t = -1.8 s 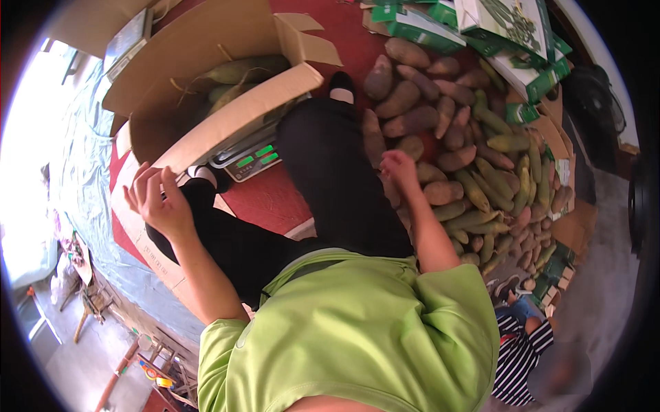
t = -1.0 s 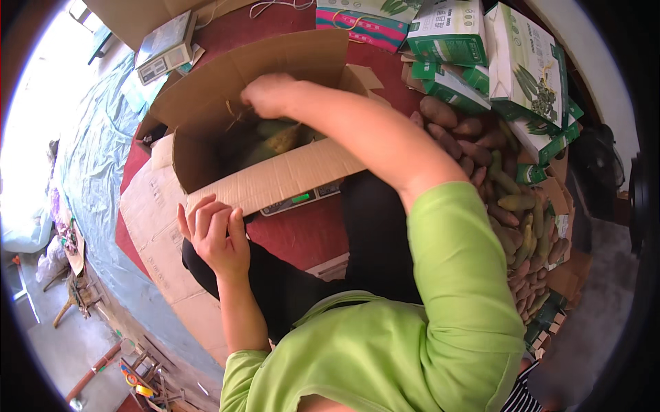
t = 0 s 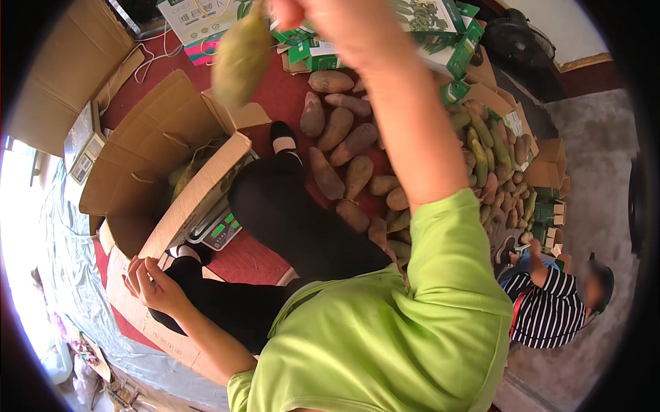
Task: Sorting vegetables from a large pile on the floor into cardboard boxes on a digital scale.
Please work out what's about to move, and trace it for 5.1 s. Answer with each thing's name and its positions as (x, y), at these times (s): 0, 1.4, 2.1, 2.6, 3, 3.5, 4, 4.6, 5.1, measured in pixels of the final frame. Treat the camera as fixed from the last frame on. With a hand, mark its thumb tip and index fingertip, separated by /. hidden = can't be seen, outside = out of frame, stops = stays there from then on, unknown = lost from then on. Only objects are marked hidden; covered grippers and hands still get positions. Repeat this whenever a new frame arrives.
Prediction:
open cardboard box with rope handles: (170, 170) (170, 170) (165, 170) (172, 164) (136, 201) (123, 323) (217, 383) (219, 366) hidden
green radish: (241, 57) (398, 170) stops
left hand: (147, 256)/(150, 259) (136, 269)/(129, 262) (161, 234)/(161, 227) (155, 230)/(158, 229) (134, 278)/(132, 276) (154, 378)/(155, 378) outside/(207, 411) (153, 345)/(148, 340) (201, 213)/(203, 201)
right hand: outside/(270, 3) (358, 166)/(356, 161) (248, 74)/(244, 58) (183, 84)/(185, 75) (104, 130)/(105, 123) (93, 287)/(90, 281) (198, 360)/(197, 355) (152, 149)/(154, 146) (376, 83)/(375, 81)

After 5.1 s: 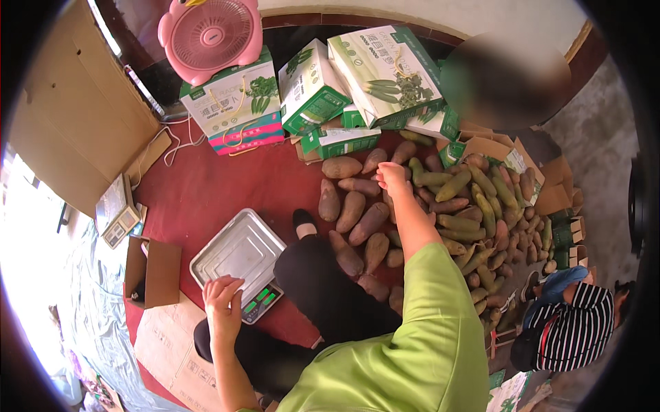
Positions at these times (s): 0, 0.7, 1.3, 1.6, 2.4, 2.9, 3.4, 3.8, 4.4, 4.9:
green and white printed carton: (387, 72) (387, 72) (387, 73) (387, 73) (388, 71) (396, 73) (428, 139) (438, 193) (284, 158) (180, 268)
right hand: (376, 165)/(376, 163) (382, 115)/(396, 112) (400, 128)/(407, 125) (422, 109)/(431, 109) (434, 97)/(432, 105) (443, 68)/(444, 71) (480, 82)/(478, 79) (446, 118)/(453, 124) (299, 84)/(291, 77) (231, 204)/(227, 206)

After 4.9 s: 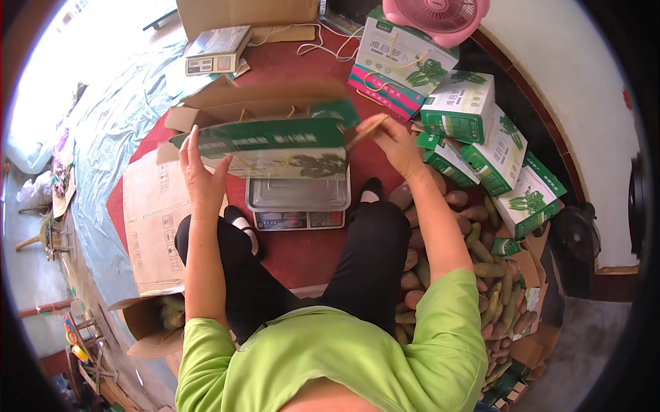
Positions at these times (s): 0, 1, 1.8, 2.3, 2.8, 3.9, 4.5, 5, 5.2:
green and white printed carton: (270, 134) (291, 138) (295, 151) (294, 146) stops
left hand: (229, 161)/(200, 127) (254, 164)/(253, 117) (304, 211)/(300, 177) (297, 214)/(304, 165) (294, 215)/(304, 166) (276, 196)/(300, 157) (277, 192)/(299, 155) (283, 196)/(303, 159) (286, 198)/(304, 160)
right hand: (373, 128)/(367, 126) (391, 160)/(390, 160) (420, 140)/(415, 135) (326, 172)/(331, 164) (374, 154)/(387, 135) (401, 214)/(406, 208) (425, 304)/(431, 300) (435, 300)/(432, 299) (442, 292)/(439, 292)

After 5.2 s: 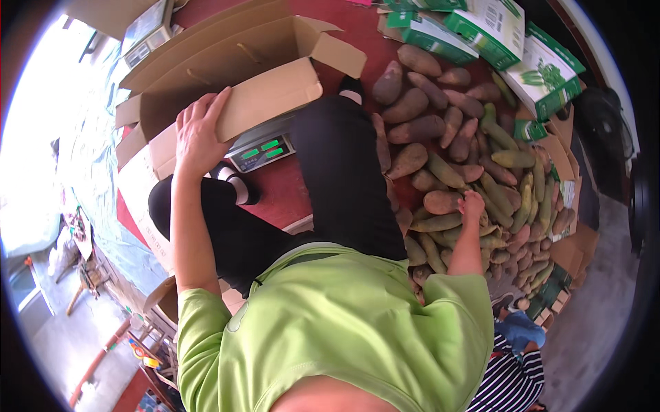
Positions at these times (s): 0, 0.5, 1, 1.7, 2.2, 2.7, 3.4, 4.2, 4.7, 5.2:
green radish: (445, 171) (459, 133) (313, 12) hidden hidden hidden hidden hidden hidden hidden
dark green radish: (435, 222) (435, 222) (435, 222) (435, 222) (435, 222) (435, 222) (440, 185) (177, 74) hidden hidden
right hand: (467, 192)/(464, 191) (493, 124)/(484, 121) outside (319, 34)/(320, 38) (441, 196)/(442, 197) (430, 220)/(432, 226) (433, 187)/(448, 184) (209, 74)/(204, 54) (205, 79)/(205, 57) (453, 181)/(456, 179)

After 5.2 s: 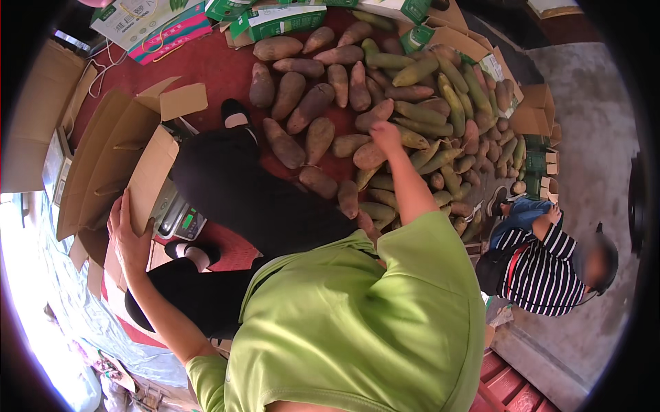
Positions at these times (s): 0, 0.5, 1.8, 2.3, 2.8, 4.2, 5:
yellowish green radish: (410, 137) (410, 137) (397, 129) (361, 78) (98, 131) hidden hidden
right hand: (366, 129)/(369, 125) (414, 153)/(426, 149) (413, 131)/(412, 135) (386, 65)/(383, 69) (92, 80)/(102, 81) (388, 140)/(389, 137) (414, 148)/(428, 142)

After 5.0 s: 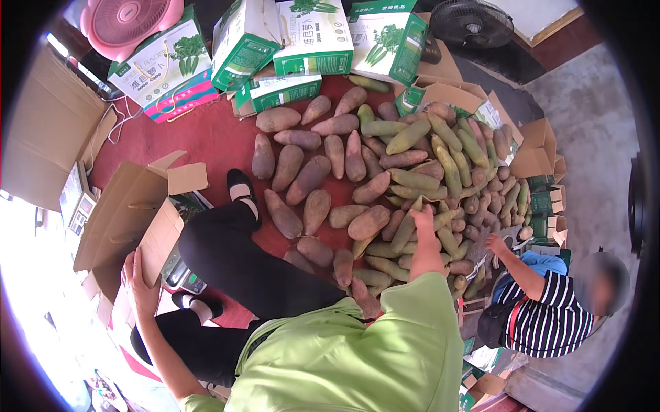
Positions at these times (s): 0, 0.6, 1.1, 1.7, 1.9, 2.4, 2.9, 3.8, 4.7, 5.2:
slender green radish: (405, 228) (387, 220) (390, 234) (290, 188) (135, 206) hidden hidden hidden hidden hidden
left hand: (153, 283)/(134, 252) (154, 282)/(135, 251) (162, 270)/(145, 239) (166, 280)/(140, 252) unknown
right hand: (407, 211)/(422, 203) (387, 205)/(394, 192) (391, 202)/(392, 198) (329, 137)/(327, 149) (215, 100)/(207, 117) (115, 211)/(118, 206) (335, 175)/(332, 172) (381, 260)/(380, 255) (405, 260)/(404, 256) (401, 253)/(398, 239)

